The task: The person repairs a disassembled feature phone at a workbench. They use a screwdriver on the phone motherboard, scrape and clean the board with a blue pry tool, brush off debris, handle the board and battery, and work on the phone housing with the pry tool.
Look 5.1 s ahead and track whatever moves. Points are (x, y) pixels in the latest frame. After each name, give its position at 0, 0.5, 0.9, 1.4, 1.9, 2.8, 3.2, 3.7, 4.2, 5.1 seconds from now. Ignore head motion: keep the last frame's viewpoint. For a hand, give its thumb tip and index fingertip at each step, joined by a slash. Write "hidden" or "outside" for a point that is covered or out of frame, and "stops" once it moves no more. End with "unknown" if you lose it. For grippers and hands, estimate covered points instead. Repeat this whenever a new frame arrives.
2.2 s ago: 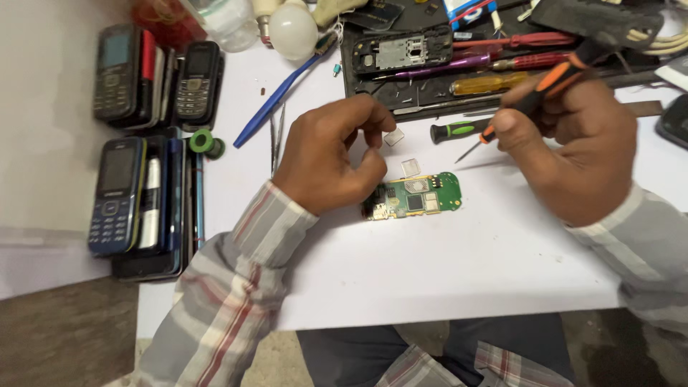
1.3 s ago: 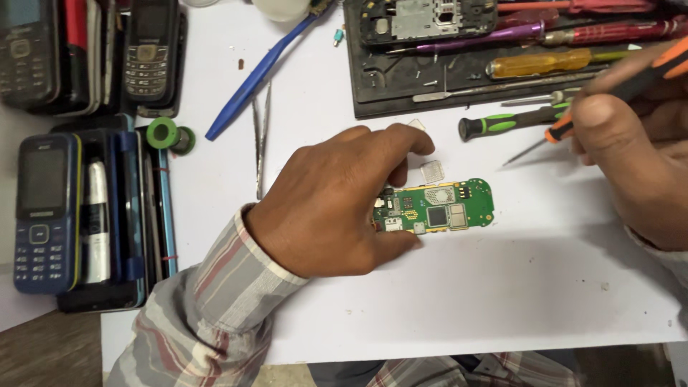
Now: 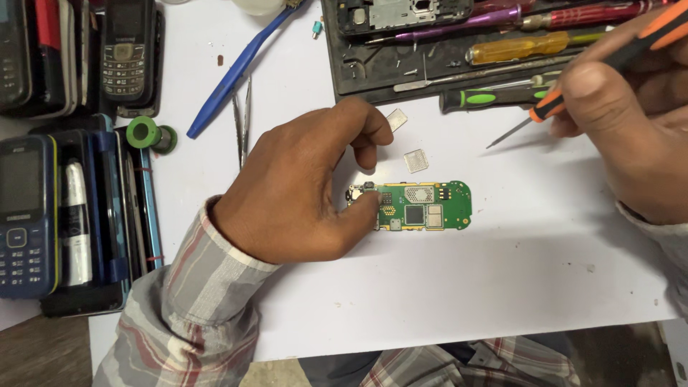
orange and black screwdriver: (602, 68) (593, 81) (595, 73) (587, 70) (542, 115) (485, 132) (479, 134) (496, 138) (571, 153) (572, 202)
green phone motherboard: (412, 206) (413, 206) (413, 206) (410, 204) (410, 204) (410, 204) (410, 204) (410, 204) (410, 204) (393, 182)
left hand: (365, 203)/(375, 144) (358, 194)/(379, 125) (331, 194)/(373, 119) (302, 136)/(313, 65) (312, 131)/(318, 61) (315, 136)/(325, 72) (320, 130)/(330, 69) (392, 143)/(401, 112) (441, 177)/(434, 169) (411, 208)/(404, 154)
right hand: (573, 71)/(577, 83) (573, 80)/(576, 103) (571, 73)/(571, 81) (595, 78)/(604, 64) (519, 134)/(518, 105) (492, 152)/(504, 128) (489, 149)/(497, 125) (502, 150)/(502, 126) (509, 177)/(488, 151) (488, 213)/(484, 195)

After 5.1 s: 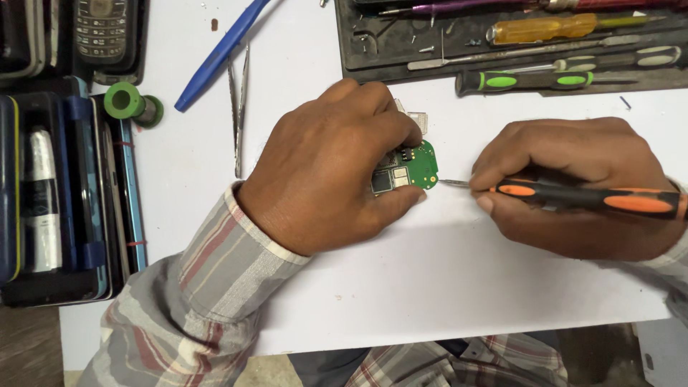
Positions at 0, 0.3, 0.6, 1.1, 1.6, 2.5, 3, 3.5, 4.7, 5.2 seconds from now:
orange and black screwdriver: (575, 198) (570, 205) (567, 209) (569, 211) (576, 196) (570, 190) stops
right hand: (488, 207)/(485, 188) (483, 212)/(475, 192) (487, 214)/(480, 194) (491, 220)/(476, 200) (487, 203)/(485, 193) (483, 205)/(478, 187) (485, 203)/(480, 186) (484, 203)/(476, 185) (487, 203)/(482, 190) (489, 206)/(485, 192)

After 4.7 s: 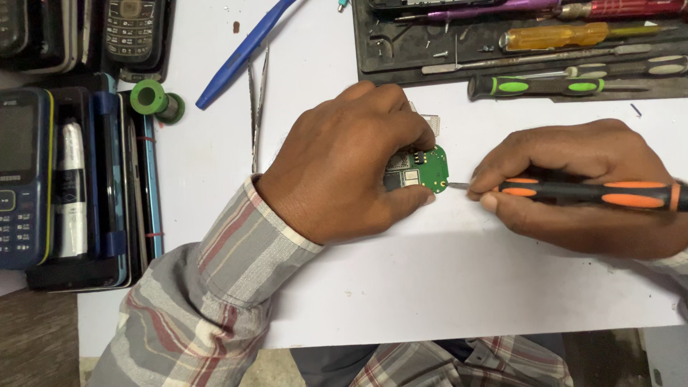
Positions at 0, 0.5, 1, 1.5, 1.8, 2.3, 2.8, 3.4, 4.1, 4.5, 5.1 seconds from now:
orange and black screwdriver: (577, 192) (582, 192) (579, 191) (577, 192) (580, 193) (578, 192) (578, 160) (554, 156) stops
green phone motherboard: (407, 172) (407, 171) (407, 171) (407, 171) (407, 172) (407, 172) (401, 170) (405, 148) stops
left hand: (423, 197)/(420, 149) (420, 194)/(419, 149) (421, 196)/(421, 148) (421, 196)/(421, 148) (422, 196)/(420, 148) (420, 196)/(418, 148) (407, 193)/(398, 149) (416, 176)/(404, 136) stops
right hand: (494, 208)/(490, 195) (497, 211)/(492, 197) (493, 206)/(488, 193) (493, 207)/(484, 192) (495, 208)/(493, 198) (495, 208)/(490, 195) (504, 175)/(490, 158) (480, 171)/(475, 152) (486, 170)/(488, 159) (484, 170)/(487, 162) (485, 170)/(484, 163)

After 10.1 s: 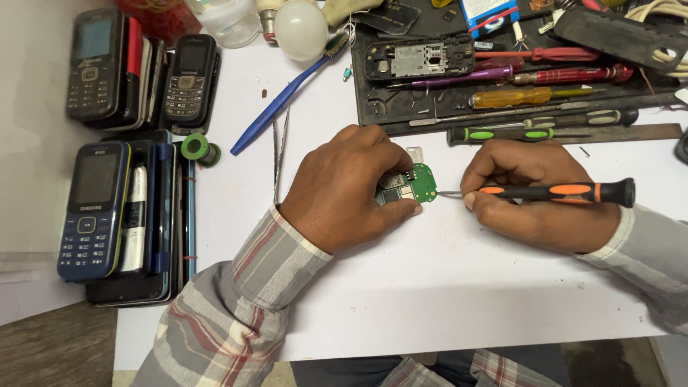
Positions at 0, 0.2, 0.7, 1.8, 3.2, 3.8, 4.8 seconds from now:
orange and black screwdriver: (539, 192) (537, 193) (571, 178) (560, 170) (552, 202) (553, 209) (555, 200)
green phone motherboard: (400, 186) (399, 186) (414, 212) (412, 228) stops
left hand: (413, 212)/(401, 176) (412, 213)/(400, 175) (408, 220)/(423, 175) (406, 244)/(438, 138) (404, 284)/(440, 139) stops
right hand: (475, 205)/(473, 198) (475, 205)/(476, 197) (497, 184)/(498, 172) (485, 192)/(483, 173) (486, 224)/(486, 216) (487, 231)/(489, 220) (489, 220)/(491, 210)

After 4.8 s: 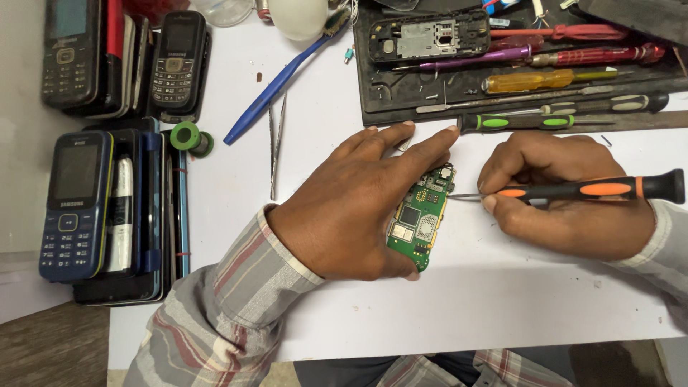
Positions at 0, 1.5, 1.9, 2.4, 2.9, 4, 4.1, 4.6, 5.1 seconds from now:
orange and black screwdriver: (566, 190) (568, 193) (569, 192) (567, 193) (568, 193) (561, 183) (555, 186) (572, 154) (572, 39)
left hand: (410, 277)/(452, 126) (409, 277)/(450, 127) (409, 274)/(450, 127) (409, 276)/(450, 126) (409, 276)/(450, 126) (407, 273)/(446, 123) (409, 273)/(447, 122) (410, 203)/(384, 71) (287, 86)/(276, 76)
right hand: (496, 210)/(499, 201) (500, 212)/(502, 202) (498, 210)/(499, 201) (493, 212)/(494, 201) (499, 212)/(499, 202) (491, 201)/(492, 191) (487, 205)/(490, 193) (493, 164)/(502, 144) (554, 79)/(596, 91)

